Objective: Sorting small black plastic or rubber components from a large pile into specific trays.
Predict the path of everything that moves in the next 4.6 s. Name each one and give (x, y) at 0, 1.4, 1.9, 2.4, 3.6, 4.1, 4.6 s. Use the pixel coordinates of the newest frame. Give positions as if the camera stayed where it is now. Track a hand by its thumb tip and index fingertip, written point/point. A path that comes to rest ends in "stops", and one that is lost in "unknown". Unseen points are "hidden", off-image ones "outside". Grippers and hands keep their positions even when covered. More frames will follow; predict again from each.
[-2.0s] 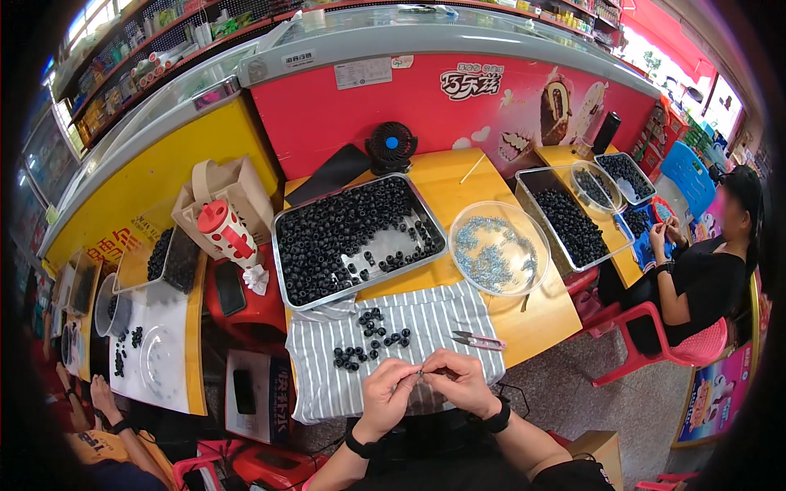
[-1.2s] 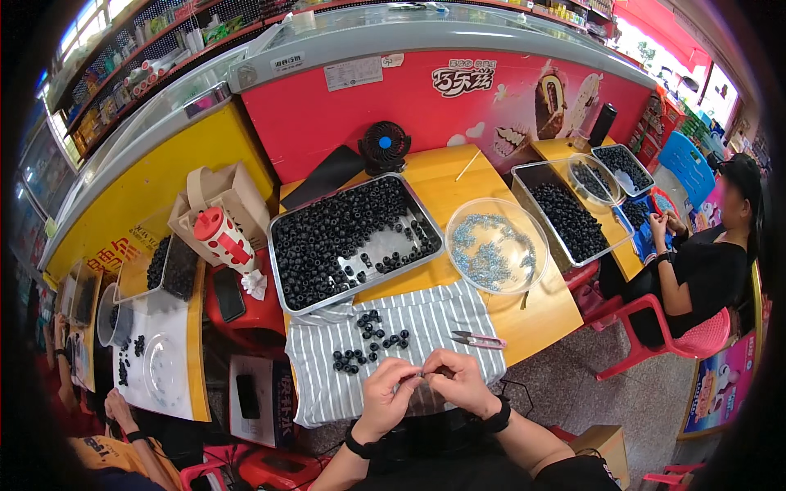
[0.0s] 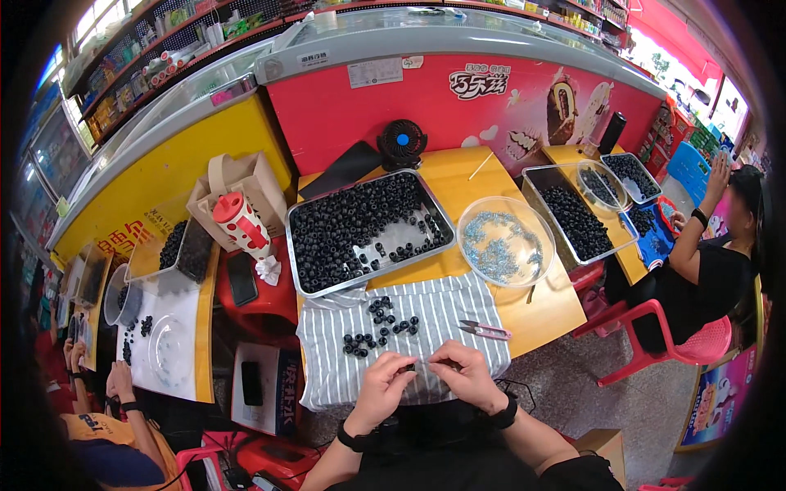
right hand: (433, 368)/(432, 365) (422, 368)/(420, 367) (421, 371)/(419, 370) (415, 375)/(415, 369) (398, 308)/(396, 304) (418, 368)/(417, 362) (413, 376)/(414, 370)

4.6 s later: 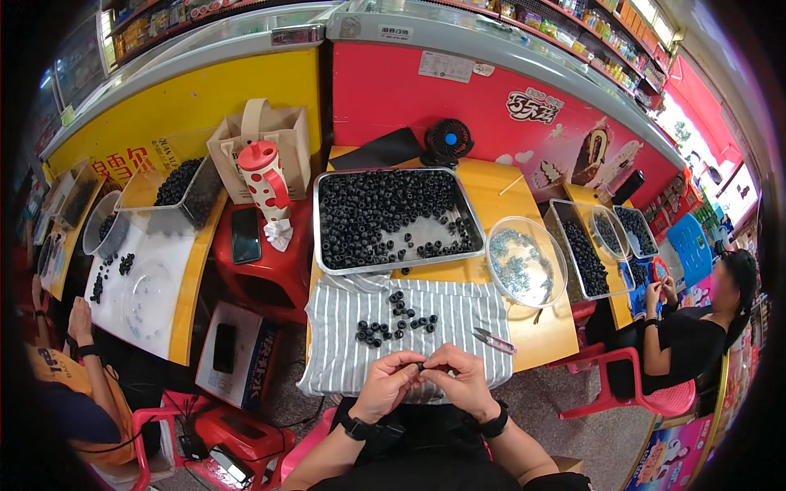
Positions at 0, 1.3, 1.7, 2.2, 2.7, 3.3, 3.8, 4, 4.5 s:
left hand: (412, 367)/(421, 357) (413, 379)/(424, 356) (417, 373)/(430, 363) (418, 377)/(431, 367) (423, 376)/(437, 364) (413, 376)/(420, 367) stops
right hand: (425, 374)/(427, 369) (449, 386)/(448, 370) (581, 288)/(589, 275) (418, 296)/(403, 278) (421, 287)/(419, 284) (435, 361)/(432, 352) (435, 356)/(432, 353) (429, 370)/(425, 365) (419, 376)/(421, 370)

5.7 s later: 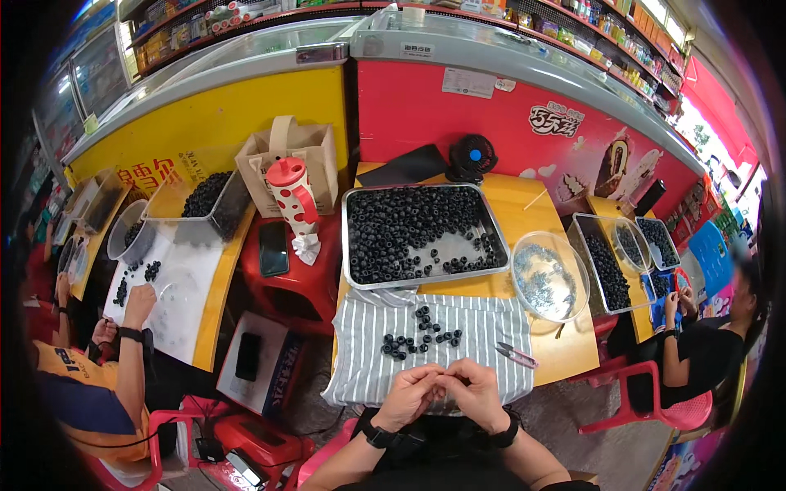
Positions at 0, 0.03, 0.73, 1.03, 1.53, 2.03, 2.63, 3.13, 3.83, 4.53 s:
small black ring-shaped component: hidden hidden (433, 374) (435, 375) (430, 375) (436, 379) (441, 380) (443, 387) hidden hidden
left hand: (435, 375)/(446, 373) (435, 375)/(447, 372) (423, 369)/(434, 366) (425, 371)/(436, 367) (423, 372)/(434, 366) (426, 374)/(436, 369) (434, 376)/(443, 374) (439, 382)/(447, 364) (431, 380)/(441, 367) (446, 397)/(453, 397)
right hand: (437, 380)/(444, 380) (438, 379)/(444, 380) (431, 327)/(435, 320) (490, 358)/(489, 359) (474, 366)/(475, 360) (438, 390)/(449, 385) (437, 391)/(447, 387) (438, 398)/(446, 385) (431, 398)/(432, 388) (496, 335)/(492, 323)

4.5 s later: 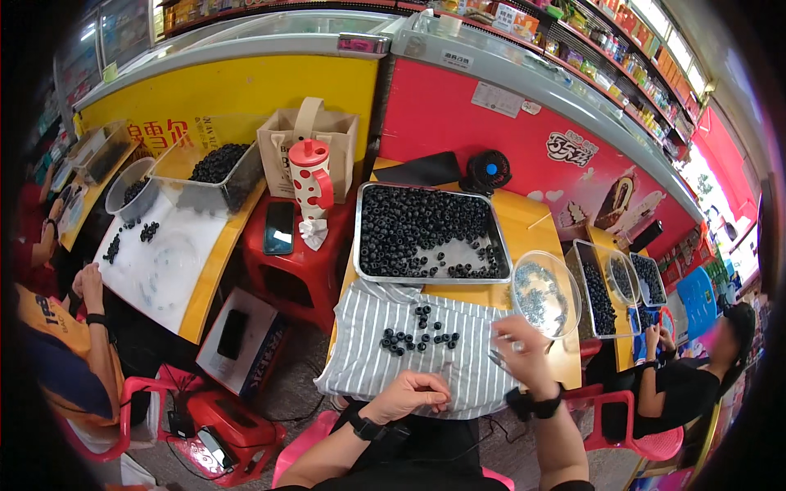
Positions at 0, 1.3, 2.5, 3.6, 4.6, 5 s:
left hand: (440, 397)/(447, 397) (427, 373)/(437, 367) (426, 358)/(427, 362) (421, 363)/(429, 363) (426, 363)/(434, 364) (427, 365)/(435, 365)
right hand: (496, 343)/(495, 330) (438, 381)/(436, 374) (469, 370)/(470, 371) (530, 321)/(535, 303) (486, 341)/(484, 327) (501, 352)/(499, 347)

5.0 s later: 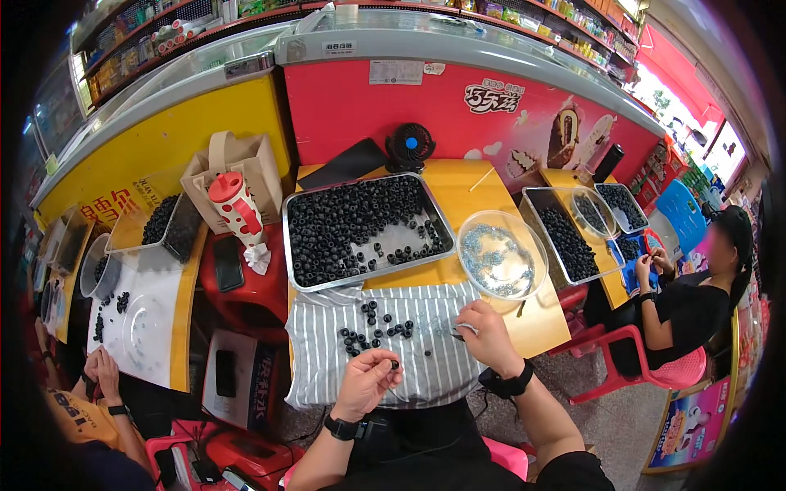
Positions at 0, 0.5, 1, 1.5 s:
right hand: (463, 328)/(459, 324) (454, 345)/(455, 340) (400, 378)/(405, 375) (430, 352)/(433, 354)

